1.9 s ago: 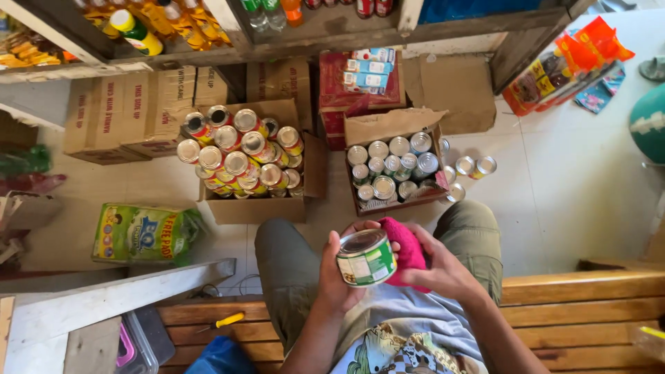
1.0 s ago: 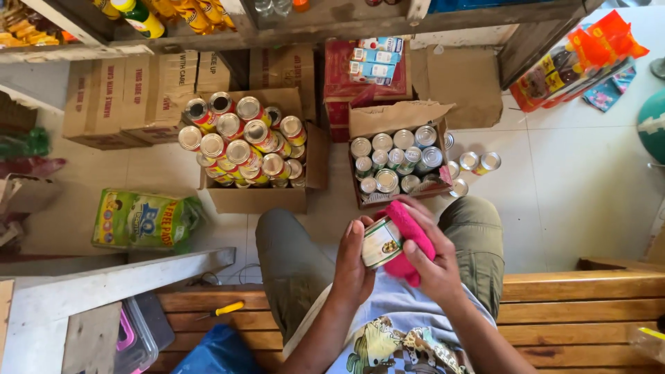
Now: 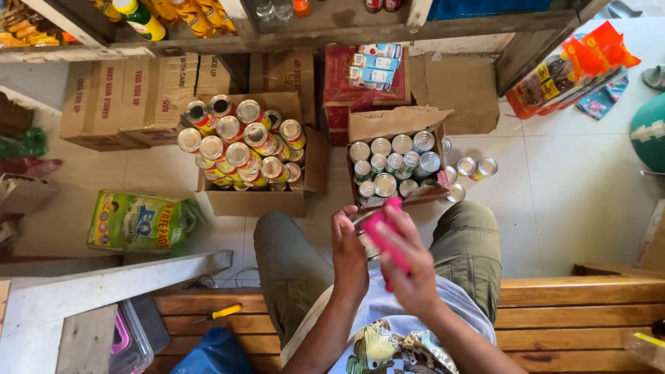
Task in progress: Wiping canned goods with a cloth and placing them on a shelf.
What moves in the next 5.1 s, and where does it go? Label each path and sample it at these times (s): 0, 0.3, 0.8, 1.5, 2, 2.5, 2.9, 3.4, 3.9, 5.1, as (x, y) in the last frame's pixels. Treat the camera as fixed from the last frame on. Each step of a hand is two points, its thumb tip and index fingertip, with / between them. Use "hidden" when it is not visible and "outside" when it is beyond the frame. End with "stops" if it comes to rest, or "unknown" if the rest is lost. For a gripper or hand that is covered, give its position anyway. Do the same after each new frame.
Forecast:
pink cloth: (391, 239) (384, 230) (395, 235) (416, 221) (386, 234) (386, 232) (387, 233) (409, 241) (394, 230) (440, 237)
short green-labeled can: (370, 233) (367, 230) (371, 233) (392, 233) (375, 225) (371, 224) (371, 224) (382, 229) (380, 221) (368, 222)
left hand: (340, 222)/(358, 210) (335, 220)/(353, 210) (333, 213)/(357, 206) (370, 227)/(372, 203) (349, 220)/(372, 208) (340, 221)/(363, 208) (338, 220)/(361, 208) (359, 223)/(363, 209) (353, 224)/(378, 210) (339, 223)/(368, 209)
right hand: (382, 258)/(372, 229) (376, 253)/(373, 221) (389, 233)/(384, 204) (421, 210)/(409, 196) (371, 266)/(363, 243) (376, 261)/(370, 235) (375, 263)/(366, 236) (426, 219)/(413, 208) (377, 264)/(369, 242) (450, 238)/(450, 219)

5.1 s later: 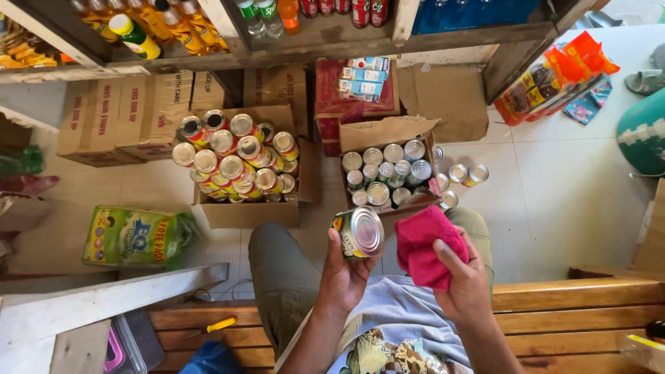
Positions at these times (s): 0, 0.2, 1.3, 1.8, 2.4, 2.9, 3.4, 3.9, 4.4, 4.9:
pink cloth: (428, 245) (418, 267) (389, 245) (398, 245) (376, 273) (404, 254) (406, 257) (436, 245) (429, 250) (404, 249)
short green-labeled can: (359, 232) (342, 228) (345, 227) (338, 226) (357, 225) (371, 235) (378, 236) (394, 240) (394, 238) (366, 234)
left hand: (329, 233)/(358, 219) (309, 229)/(345, 210) (312, 231)/(359, 213) (308, 231)/(352, 209) (323, 229)/(362, 221) (366, 242)/(377, 228) (372, 246)/(376, 231) (394, 252)/(388, 215) (383, 234)/(400, 242) (343, 227)/(366, 216)
right hand: (438, 245)/(438, 227) (459, 246)/(444, 243) (395, 260)/(403, 228) (402, 267)/(402, 243) (369, 302)/(366, 273) (390, 273)/(396, 240) (395, 269)/(400, 248) (428, 259)/(428, 235) (414, 265)/(423, 232) (399, 265)/(396, 234)

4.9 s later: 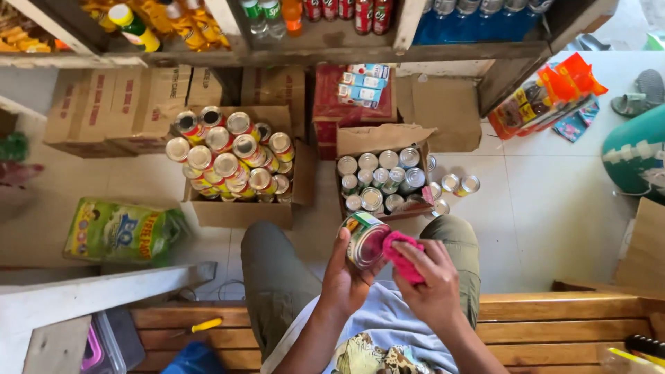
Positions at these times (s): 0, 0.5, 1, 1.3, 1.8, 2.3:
pink cloth: (403, 256) (394, 263) (403, 256) (409, 269) (439, 248) (490, 252)
short green-labeled can: (365, 239) (366, 237) (370, 240) (360, 229) (422, 249) (470, 255)
left hand: (342, 231)/(365, 222) (352, 234)/(359, 221) (362, 238)/(353, 226) (380, 244)/(333, 206) (439, 272)/(417, 217) (476, 278)/(478, 223)
right hand: (397, 272)/(395, 241) (386, 271)/(381, 252) (394, 266)/(392, 244) (404, 282)/(395, 257) (437, 268)/(425, 242) (481, 267)/(482, 243)

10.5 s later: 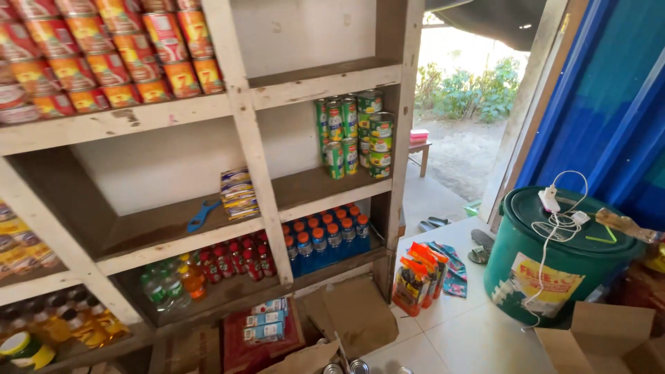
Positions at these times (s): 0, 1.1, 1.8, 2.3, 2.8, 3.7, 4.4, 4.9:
right hand: (406, 328)/(412, 326) outside outside outside outside outside outside outside

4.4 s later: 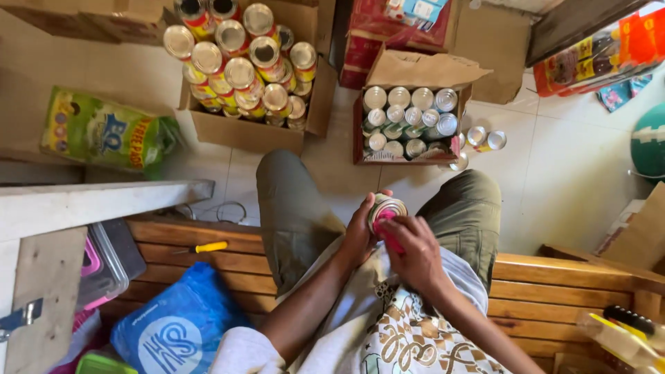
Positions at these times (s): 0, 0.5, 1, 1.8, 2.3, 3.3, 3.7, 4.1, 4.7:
pink cloth: (390, 231) (394, 224) (388, 237) (407, 225) (381, 236) (468, 205) (467, 231) (478, 236) (454, 243)
short green-labeled can: (386, 215) (383, 222) (386, 223) (385, 226) (385, 219) (409, 188) (415, 192) (430, 201) (418, 196)
left hand: (369, 195)/(387, 192) (373, 200)/(389, 200) (377, 200)/(393, 200) (373, 200)/(391, 200) (372, 201)/(390, 201) (396, 178)/(415, 146) (395, 178)/(426, 149) (423, 192)/(444, 167) (405, 180)/(429, 157)
right hand: (384, 237)/(380, 221) (386, 228)/(390, 212) (386, 241)/(389, 224) (396, 231)/(406, 219) (381, 246)/(388, 230) (449, 207)/(463, 184) (447, 225)/(474, 204) (456, 230)/(480, 216) (442, 239)/(454, 223)

